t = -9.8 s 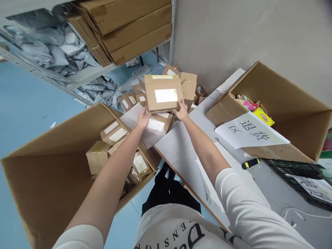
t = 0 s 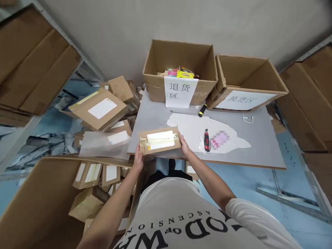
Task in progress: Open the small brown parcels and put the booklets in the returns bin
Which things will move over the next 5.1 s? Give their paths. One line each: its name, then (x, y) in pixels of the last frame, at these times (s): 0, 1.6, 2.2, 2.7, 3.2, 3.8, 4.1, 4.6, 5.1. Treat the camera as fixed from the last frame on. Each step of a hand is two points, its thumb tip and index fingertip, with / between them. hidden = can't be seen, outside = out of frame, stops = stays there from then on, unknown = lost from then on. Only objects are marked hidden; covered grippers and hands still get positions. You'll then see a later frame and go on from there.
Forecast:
small brown taped parcel: (160, 140) (184, 131) (184, 130) (184, 134) stops
red and black utility knife: (206, 140) (206, 140) (206, 140) (206, 140) (208, 137) (210, 133) stops
left hand: (136, 154)/(138, 145) (171, 140)/(170, 135) (170, 134)/(170, 130) (172, 135)/(171, 133) (172, 135)/(170, 134) (173, 135)/(170, 134) (172, 135)/(171, 134) (173, 135)/(171, 134) (171, 144)/(172, 139)

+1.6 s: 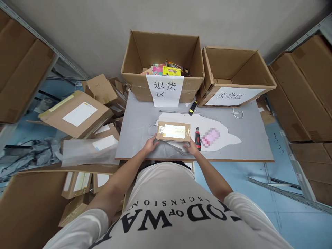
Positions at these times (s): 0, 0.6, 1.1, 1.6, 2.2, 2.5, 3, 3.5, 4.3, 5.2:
left hand: (160, 142)/(159, 136) (158, 137)/(158, 132) (161, 138)/(160, 134) (161, 137)/(159, 136) (161, 137)/(160, 136) (161, 137)/(160, 136) (161, 137)/(160, 136) (160, 147)/(161, 141) (155, 134)/(154, 131) (156, 145)/(155, 137)
right hand: (184, 144)/(185, 135) (187, 138)/(186, 133) (187, 135)/(186, 137) (200, 136)/(200, 135) (201, 134)/(211, 137) (203, 136)/(211, 137) (208, 144)/(213, 141) (186, 148)/(187, 135) (186, 131)/(186, 129) (187, 145)/(188, 136)

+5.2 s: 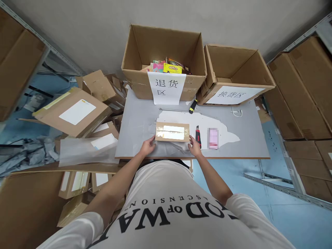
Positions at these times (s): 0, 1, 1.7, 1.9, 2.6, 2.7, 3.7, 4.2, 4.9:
left hand: (157, 143)/(156, 136) (159, 136)/(159, 133) (159, 146)/(158, 140) (159, 145)/(159, 142) (158, 132)/(157, 133) (159, 133)/(158, 134) (160, 136)/(157, 130) (173, 146)/(169, 124) (173, 144)/(170, 124)
right hand: (188, 143)/(189, 135) (187, 134)/(186, 136) (186, 149)/(187, 140) (185, 146)/(185, 139) (188, 131)/(187, 135) (187, 132)/(187, 135) (196, 141)/(198, 138) (199, 143)/(198, 136) (199, 143)/(198, 137)

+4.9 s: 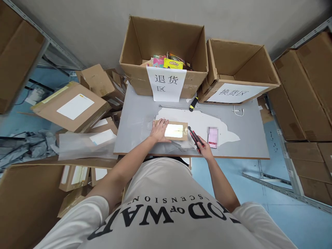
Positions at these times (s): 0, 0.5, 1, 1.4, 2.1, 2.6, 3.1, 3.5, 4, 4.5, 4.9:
red and black utility knife: (195, 138) (195, 135) (194, 143) (195, 155) (137, 158) (118, 154) (129, 149) (168, 144) (185, 143) (193, 138) (189, 137)
left hand: (171, 142)/(169, 121) (170, 142)/(169, 121) (170, 142)/(170, 122) (170, 142)/(169, 122) (163, 147)/(166, 138) stops
right hand: (197, 142)/(197, 136) (199, 145)/(198, 138) (199, 151)/(198, 144) (200, 158)/(199, 150) (180, 136)/(173, 128) (173, 133)/(164, 129) (179, 132)/(168, 129) (198, 134)/(188, 132) (214, 138)/(200, 134) (203, 139)/(203, 131) (191, 138)/(194, 132)

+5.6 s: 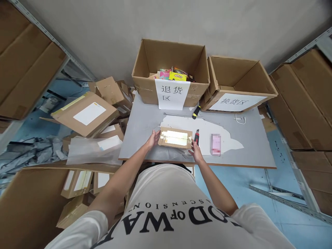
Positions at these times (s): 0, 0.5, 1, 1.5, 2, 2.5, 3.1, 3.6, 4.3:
left hand: (153, 130)/(159, 130) (152, 135)/(155, 132) (153, 144)/(164, 145) (153, 130)/(163, 132) (158, 133)/(166, 132) (162, 142)/(170, 141) (169, 149)/(169, 142) (174, 148)/(171, 133) (171, 144)/(166, 125)
right hand: (196, 141)/(191, 138) (195, 124)/(188, 124) unknown

